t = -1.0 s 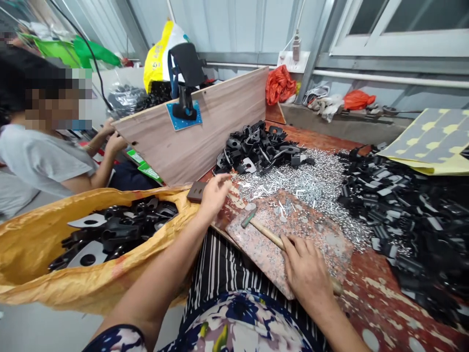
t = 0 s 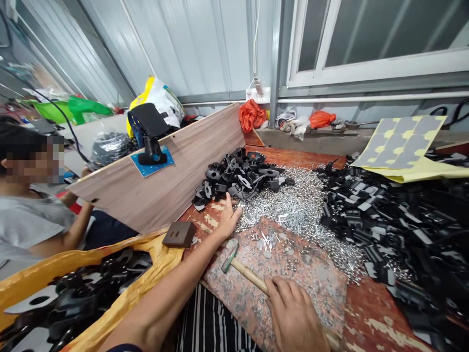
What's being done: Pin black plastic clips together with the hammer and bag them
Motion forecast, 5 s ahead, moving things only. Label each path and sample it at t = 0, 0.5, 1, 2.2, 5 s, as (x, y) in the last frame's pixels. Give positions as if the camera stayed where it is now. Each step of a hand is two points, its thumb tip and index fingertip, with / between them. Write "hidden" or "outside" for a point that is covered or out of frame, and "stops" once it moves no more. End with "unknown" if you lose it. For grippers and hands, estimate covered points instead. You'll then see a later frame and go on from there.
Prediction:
wooden-handled hammer: (267, 289) (266, 288) (263, 279) (266, 304) (266, 312)
left hand: (240, 207)/(234, 193) (266, 210)/(269, 195) (228, 162)/(227, 158) (202, 185)/(205, 183) unknown
right hand: (275, 297)/(265, 277) (275, 300)/(266, 279) (274, 295)/(266, 279) (272, 299)/(268, 281) (370, 298)/(357, 285)

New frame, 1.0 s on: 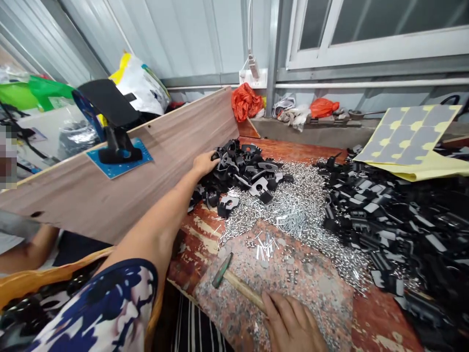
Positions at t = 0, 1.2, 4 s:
wooden-handled hammer: (260, 303) outside outside
left hand: (219, 158)/(218, 152) (187, 188)/(192, 183) unknown
right hand: (272, 314)/(263, 295) (271, 321)/(265, 299) (385, 325)/(369, 307)

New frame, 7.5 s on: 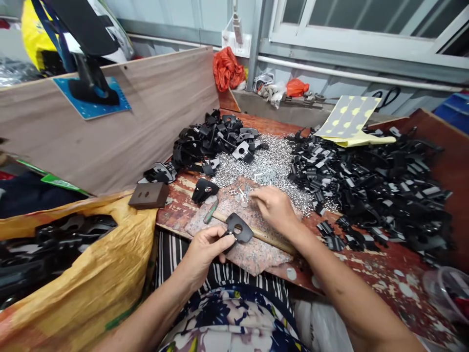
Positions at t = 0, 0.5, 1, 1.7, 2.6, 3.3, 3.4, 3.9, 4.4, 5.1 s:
wooden-handled hammer: (254, 233) (254, 233) (254, 233) (254, 233) (244, 230) (234, 224) (241, 226) (248, 230) stops
black plastic plate with hole: (237, 230) (225, 226) (235, 228) (227, 225) (192, 245) (190, 244) (192, 246) (246, 216) hidden hidden
black plastic plate with hole: (204, 190) (204, 190) (204, 190) (204, 190) (204, 190) (204, 190) (204, 190) (204, 190) (204, 189) (224, 234)
small black plastic clip: (226, 241) (212, 239) (218, 237) (215, 245) hidden hidden hidden hidden hidden hidden
left hand: (236, 238)/(225, 251) (215, 232)/(216, 238) (214, 222)/(221, 232) (222, 228)/(222, 234) (186, 228)/(192, 233) (181, 227)/(192, 238) (179, 229)/(192, 233) (209, 233)/(213, 228) (210, 239)/(215, 240) (218, 245)/(218, 237)
right hand: (254, 201)/(245, 203) (254, 190)/(247, 188) (253, 225)/(256, 225) (228, 246)/(217, 252) (251, 234)/(254, 233) (246, 235)/(236, 219) (244, 233)/(238, 220) (262, 227)/(259, 229) (215, 186)/(207, 178) (286, 236)/(276, 227)

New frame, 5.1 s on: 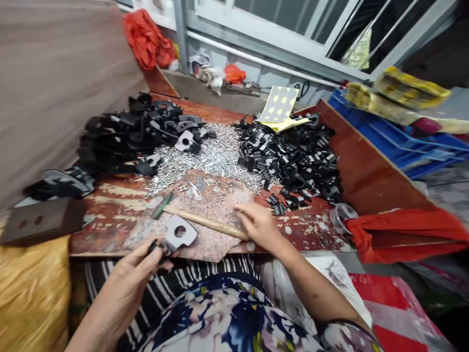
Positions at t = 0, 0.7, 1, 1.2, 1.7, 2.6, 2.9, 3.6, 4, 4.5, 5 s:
black plastic plate with hole: (178, 234) (177, 240) (187, 238) (212, 230) (202, 229) (192, 234) (192, 235) (192, 236) (184, 225) (178, 233) (164, 235)
small black plastic clip: hidden (253, 194) (240, 210) (232, 211) (200, 243) (186, 248) (185, 249) (185, 250) (188, 242) (160, 251) (139, 258)
left hand: (167, 248)/(169, 239) (168, 250)/(170, 247) (181, 249)/(183, 250) (204, 245)/(205, 246) (198, 242)/(202, 245) (185, 245)/(187, 254) (184, 247)/(187, 253) (186, 245)/(187, 253) (195, 255)/(191, 256) (177, 248)/(169, 261) (135, 251)/(138, 258)
right hand: (240, 216)/(230, 210) (259, 194)/(253, 190) (246, 211)/(237, 204) (235, 214)/(227, 213) (207, 242)/(190, 234) (233, 194)/(229, 193) (223, 186)/(216, 183) (218, 190)/(214, 193) (204, 237)/(204, 233) (212, 184)/(205, 186) (211, 175)/(207, 179)

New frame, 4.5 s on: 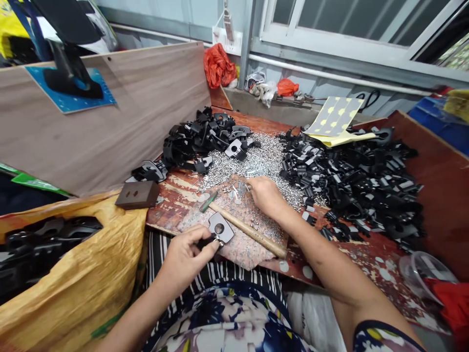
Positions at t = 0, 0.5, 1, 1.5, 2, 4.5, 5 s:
wooden-handled hammer: (244, 228) (244, 228) (244, 228) (244, 228) (244, 228) (251, 223) (249, 211)
black plastic plate with hole: (220, 230) (205, 228) (206, 223) (206, 222) (184, 253) hidden hidden
small black plastic clip: (207, 242) (192, 242) (195, 242) hidden hidden hidden hidden
left hand: (220, 243)/(212, 253) (191, 235)/(191, 241) (195, 224)/(201, 233) (200, 230)/(201, 235) (179, 256)/(176, 244) unknown
right hand: (254, 191)/(247, 192) (254, 182)/(249, 185) (210, 238)/(197, 241) (194, 252)/(190, 262) (207, 245)/(203, 241) (244, 222)/(230, 209) (202, 165)/(198, 157)

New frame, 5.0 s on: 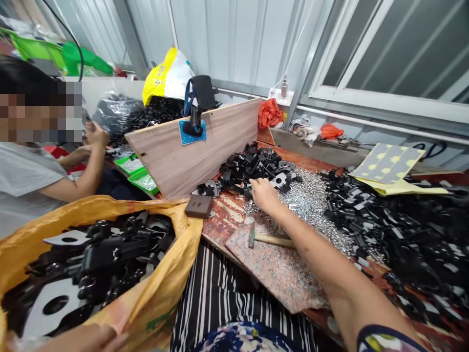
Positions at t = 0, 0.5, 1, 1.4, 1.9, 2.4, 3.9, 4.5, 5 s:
black plastic plate with hole: hidden (262, 213) (273, 245) (300, 239) (303, 245) (310, 256) (277, 255) (264, 239) (270, 236)
small black plastic clip: hidden hidden (370, 271) (373, 266) (351, 260) (308, 271) (269, 271) (253, 250) (261, 249)
right hand: (254, 192)/(251, 184) (271, 220)/(266, 205) (366, 269)/(360, 269) (369, 268)/(367, 266) (347, 259)/(343, 255) (319, 268)/(305, 258) (296, 251)/(291, 252) (301, 225)/(297, 224) (279, 250)/(277, 254)

